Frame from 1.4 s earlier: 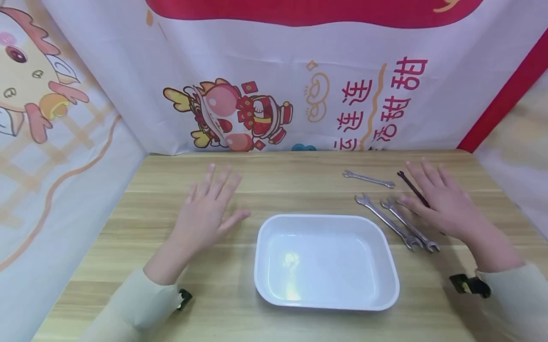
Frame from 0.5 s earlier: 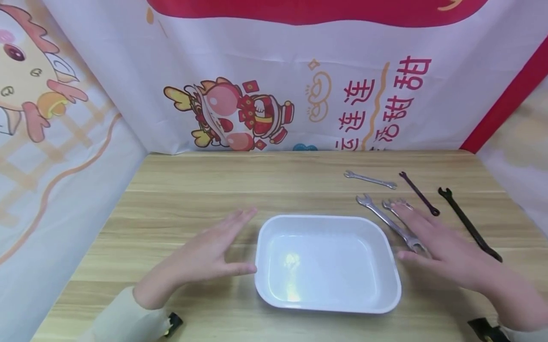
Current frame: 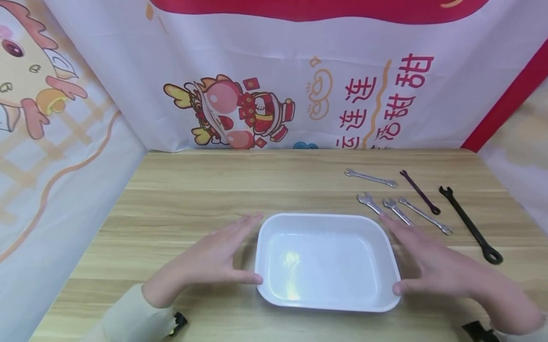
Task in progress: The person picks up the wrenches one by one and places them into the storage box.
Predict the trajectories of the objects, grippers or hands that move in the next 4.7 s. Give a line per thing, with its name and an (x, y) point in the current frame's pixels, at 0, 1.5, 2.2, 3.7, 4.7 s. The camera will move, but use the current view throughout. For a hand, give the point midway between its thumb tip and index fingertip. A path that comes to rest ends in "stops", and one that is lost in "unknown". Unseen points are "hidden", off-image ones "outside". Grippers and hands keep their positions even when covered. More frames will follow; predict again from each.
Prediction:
white plastic storage box: (327, 261) (325, 254) (310, 236) (293, 216) (290, 211)
left hand: (260, 243) (261, 248) (250, 229) (241, 209) unknown
right hand: (378, 248) (373, 253) (357, 234) (335, 211) (328, 208)

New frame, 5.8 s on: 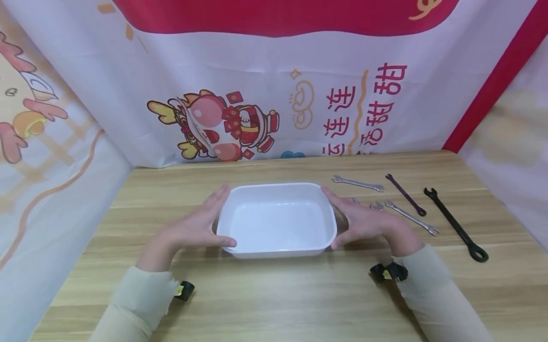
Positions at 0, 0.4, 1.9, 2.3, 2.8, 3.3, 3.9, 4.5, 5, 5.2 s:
large silver open-end wrench: (355, 201) (355, 201) (355, 201) (355, 201) (355, 201) (355, 201) (355, 201) (371, 228) stops

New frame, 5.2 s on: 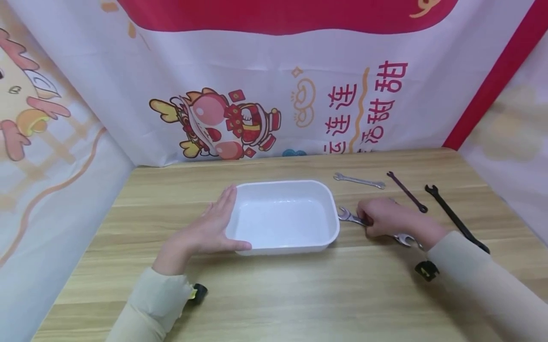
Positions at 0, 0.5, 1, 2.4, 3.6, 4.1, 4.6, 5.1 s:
large silver open-end wrench: (375, 226) (374, 226) (376, 225) (380, 215) (389, 207) (393, 200) (395, 196) (395, 191)
right hand: (358, 227) (355, 226) (361, 226) (361, 215) (373, 207) (376, 201) (379, 197) (380, 194)

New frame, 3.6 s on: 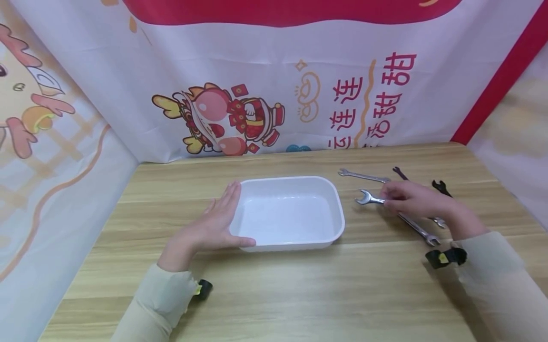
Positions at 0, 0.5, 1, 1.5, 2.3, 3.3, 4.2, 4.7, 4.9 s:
large silver open-end wrench: (396, 204) (399, 197) (402, 193) (402, 188) (389, 185) (355, 189) (319, 199) (301, 206) (298, 208)
right hand: (378, 204) (382, 198) (384, 194) (386, 190) (370, 187) (338, 191) (305, 200) (288, 208) (284, 211)

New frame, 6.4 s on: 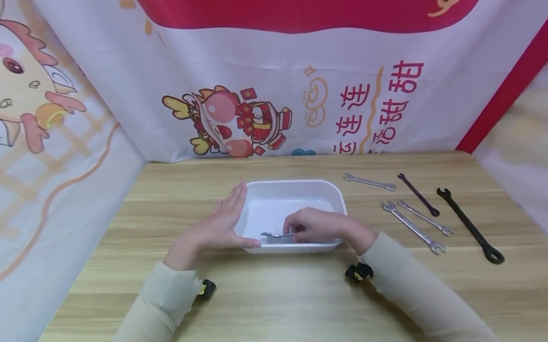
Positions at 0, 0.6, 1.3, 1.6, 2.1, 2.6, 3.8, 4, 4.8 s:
right hand: (283, 239) (284, 240) (286, 240) (289, 238) (293, 233) (299, 229) (339, 202) (351, 199) (386, 191)

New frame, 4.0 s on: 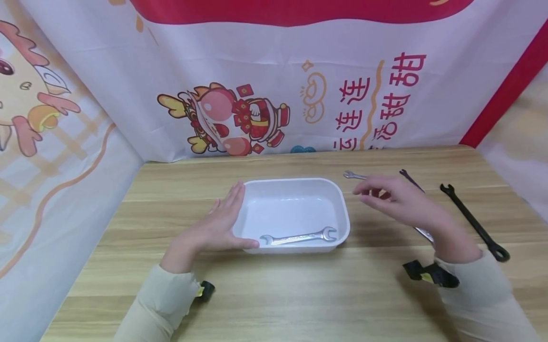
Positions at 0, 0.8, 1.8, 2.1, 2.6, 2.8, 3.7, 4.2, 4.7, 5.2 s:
medium silver open-end wrench: (423, 233) (423, 233) (423, 233) (423, 233) (423, 233) (423, 233) (423, 233) (413, 224) (406, 221) (406, 220)
right hand: (351, 197) (387, 189) (408, 200) (408, 206) (405, 211) (404, 213) (399, 220) (396, 221) (392, 221) (392, 222)

